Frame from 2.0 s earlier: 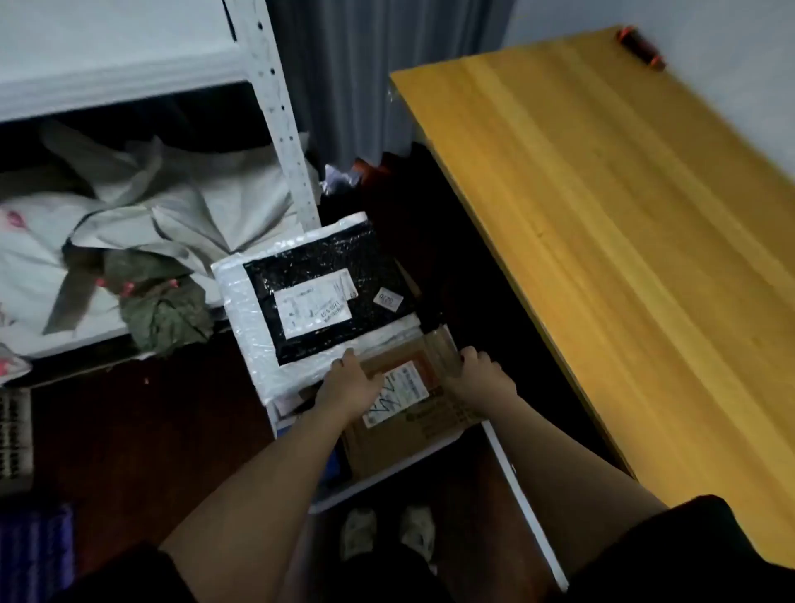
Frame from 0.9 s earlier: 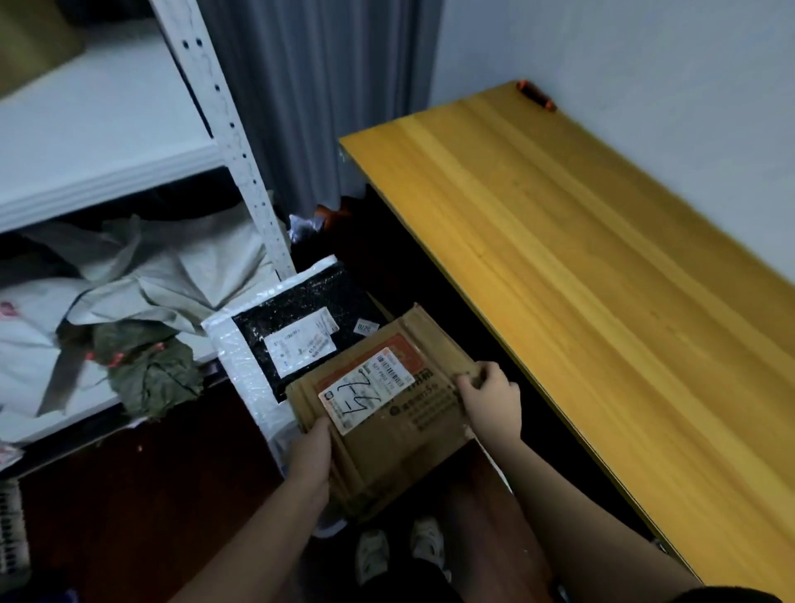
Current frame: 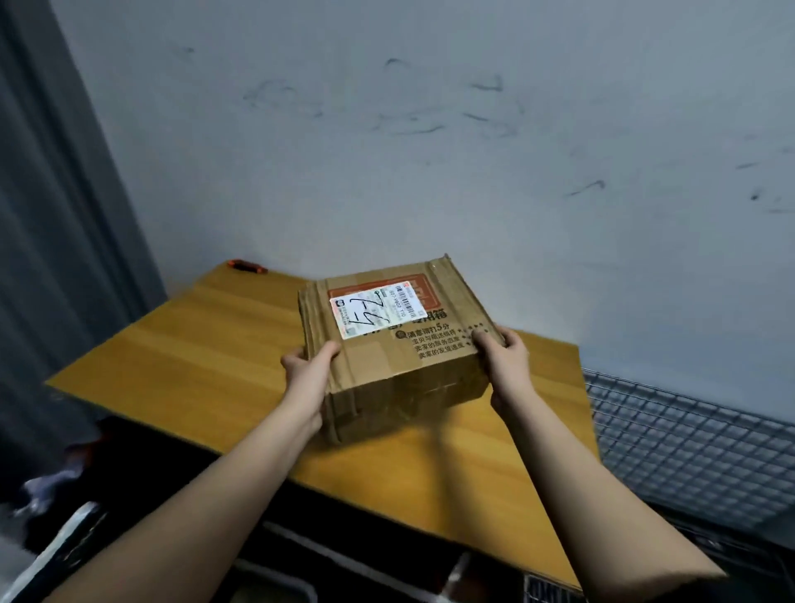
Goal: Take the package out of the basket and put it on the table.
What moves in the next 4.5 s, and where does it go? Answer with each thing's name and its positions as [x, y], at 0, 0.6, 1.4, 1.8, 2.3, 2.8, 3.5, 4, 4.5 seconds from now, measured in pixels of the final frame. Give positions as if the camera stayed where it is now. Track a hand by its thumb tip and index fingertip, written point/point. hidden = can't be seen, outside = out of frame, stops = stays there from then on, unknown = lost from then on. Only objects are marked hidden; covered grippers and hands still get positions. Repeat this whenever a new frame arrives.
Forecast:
large brown cardboard box with red and white label: [395, 346] [520, 342] [534, 345] [545, 347] stops
left hand: [341, 338]/[310, 349] [499, 307]/[474, 306] [519, 330]/[494, 315] [467, 309]/[457, 297] [223, 441]/[209, 444] outside outside outside outside/[170, 588]
right hand: [471, 333]/[483, 326] [595, 336]/[605, 342] [595, 342]/[608, 351] [543, 300]/[543, 295] [293, 435]/[294, 426] outside outside outside [258, 557]/[226, 601]

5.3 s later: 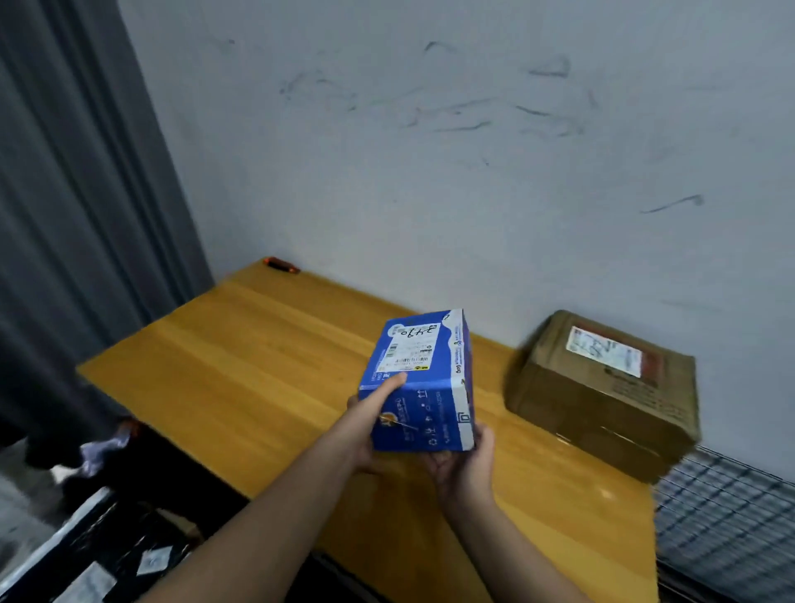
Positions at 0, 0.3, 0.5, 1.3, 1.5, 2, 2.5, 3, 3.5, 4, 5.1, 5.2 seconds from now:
small blue box: [419, 379] [463, 364] [474, 356] [490, 356] stops
taped cardboard box with cartoon print: outside outside outside outside outside outside outside outside outside outside [211, 467] [255, 447]
left hand: [411, 375]/[383, 396] [464, 367]/[430, 370] [474, 362]/[439, 360] [478, 364]/[453, 367] [481, 365]/[462, 373] [388, 379]/[392, 384] [112, 587]/[111, 602] outside outside outside [31, 541]/[53, 516] [107, 475]/[126, 461]
right hand: [468, 418]/[443, 407] [515, 382]/[499, 383] [509, 367]/[502, 377] [503, 378]/[494, 389] [499, 380]/[494, 386] [446, 384]/[442, 386] [204, 539]/[210, 544] outside outside outside [253, 466]/[279, 455] [305, 442]/[326, 435]

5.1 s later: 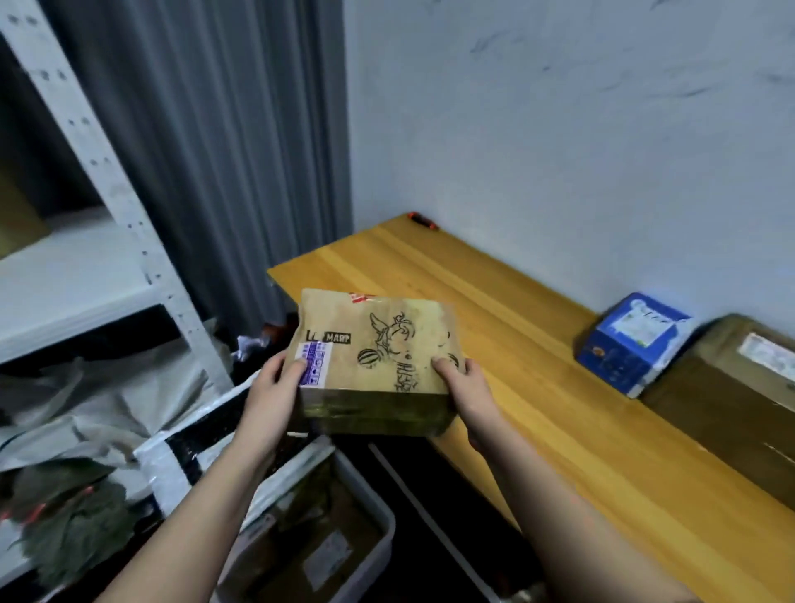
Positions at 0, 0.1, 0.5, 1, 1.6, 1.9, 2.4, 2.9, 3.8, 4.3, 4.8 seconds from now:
taped cardboard box with cartoon print: [375, 361] [412, 355] [613, 395] [725, 476] [716, 479] [714, 480] [710, 464] stops
left hand: [301, 354]/[306, 346] [348, 326]/[352, 324] [585, 348]/[574, 346] [701, 425]/[686, 416] [708, 435]/[688, 424] [706, 433]/[679, 422] [618, 356]/[608, 357] [344, 373]/[334, 371] [275, 551]/[270, 551] [226, 487]/[209, 487] [226, 462]/[210, 471]
right hand: [434, 357]/[445, 359] [478, 350]/[487, 354] [719, 411]/[718, 425] outside outside outside [760, 399]/[760, 395] [417, 391]/[421, 390] [323, 507]/[333, 516] [288, 438]/[290, 426] [254, 439]/[259, 435]

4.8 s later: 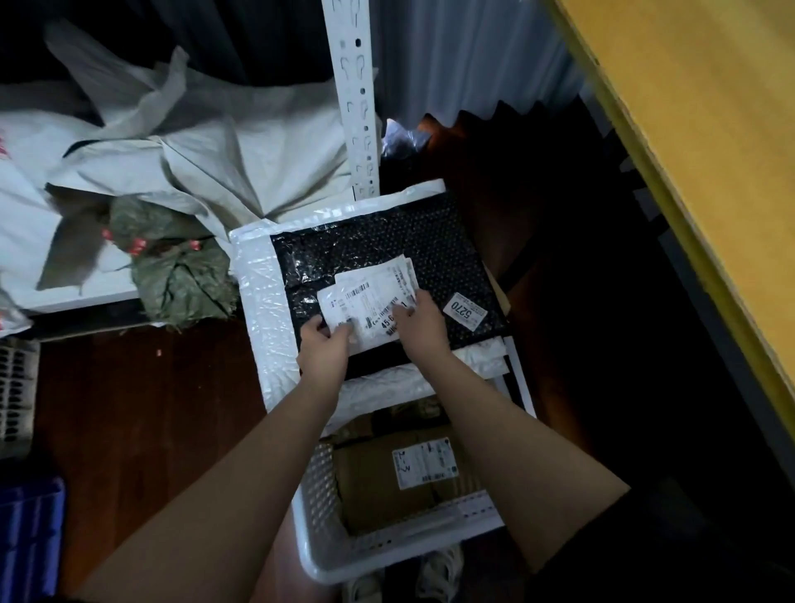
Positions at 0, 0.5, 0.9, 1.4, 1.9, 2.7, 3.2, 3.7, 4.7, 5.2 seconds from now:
small flat white packet: [366, 306] [460, 319] outside outside outside outside outside stops
black bubble mailer: [388, 283] [388, 283] [388, 283] [388, 283] [388, 283] [388, 283] [388, 283] [388, 283] [388, 295] [561, 149]
left hand: [346, 320]/[320, 316] [398, 351]/[397, 343] outside outside outside outside outside [387, 200]/[386, 229] [315, 336]/[305, 344] [345, 237]/[358, 232]
right hand: [396, 303]/[402, 296] [548, 313]/[561, 300] outside outside outside outside outside [624, 234]/[610, 251] [499, 297]/[502, 286] outside

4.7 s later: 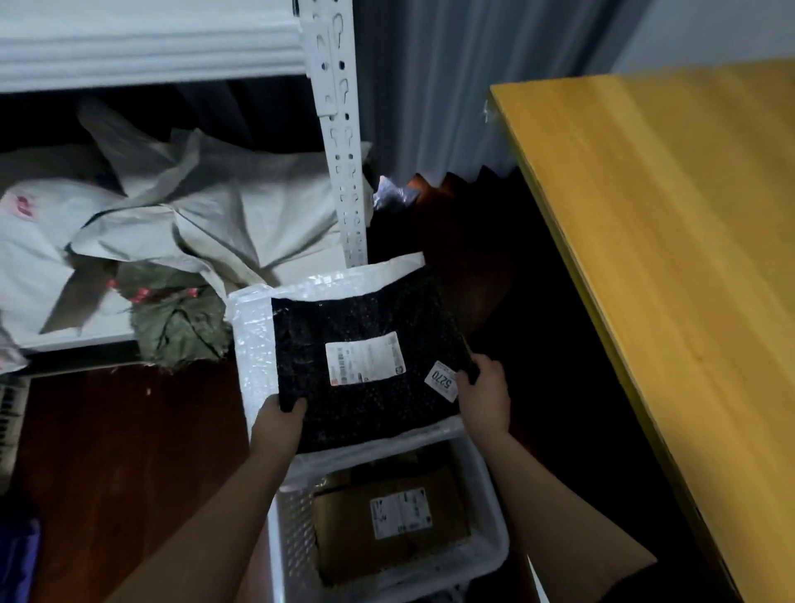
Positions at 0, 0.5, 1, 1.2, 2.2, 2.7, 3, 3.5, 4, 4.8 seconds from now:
black bubble mailer: [368, 361] [487, 297] outside outside outside outside stops
white padded mailer with 3020 sticker: [256, 354] [256, 354] [256, 354] [256, 354] [256, 354] [256, 354] [256, 354] [339, 368] stops
left hand: [300, 397]/[291, 402] [325, 353]/[336, 349] [769, 278]/[750, 259] outside outside [784, 199]/[751, 227] [373, 305]/[349, 310] [288, 429]/[262, 425] [273, 418]/[256, 426] [264, 429]/[246, 419]
right hand: [464, 367]/[468, 355] [711, 359]/[700, 325] outside outside outside outside [583, 330]/[575, 324] [433, 413]/[459, 382] [449, 392]/[464, 375] [433, 399]/[463, 384]

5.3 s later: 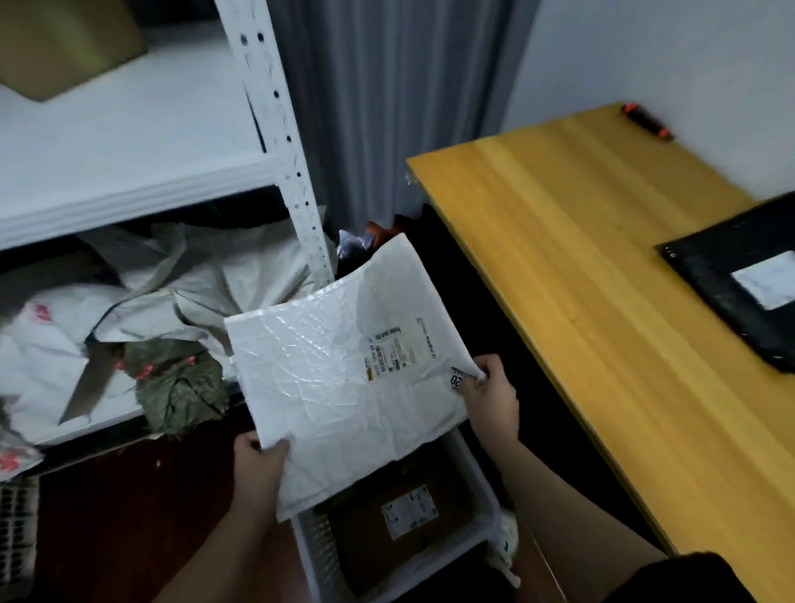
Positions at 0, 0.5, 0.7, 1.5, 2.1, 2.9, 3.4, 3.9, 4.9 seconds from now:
white padded mailer with 3020 sticker: [352, 373] [525, 295] [622, 290] [724, 302] [708, 314] outside stops
white padded mailer with 5914 sticker: hidden [339, 387] [339, 387] [339, 387] [339, 387] [339, 387] [332, 385] [334, 387] outside
left hand: [295, 434]/[274, 434] [460, 337]/[469, 312] [604, 317]/[606, 294] outside/[786, 298] [760, 327]/[732, 335] [346, 355]/[338, 356] [303, 452]/[284, 452] [283, 448]/[279, 450] [516, 289]/[522, 292]
right hand: [464, 375]/[468, 367] outside outside outside outside [467, 348]/[464, 343] [411, 402]/[435, 376] [434, 393]/[429, 384] outside

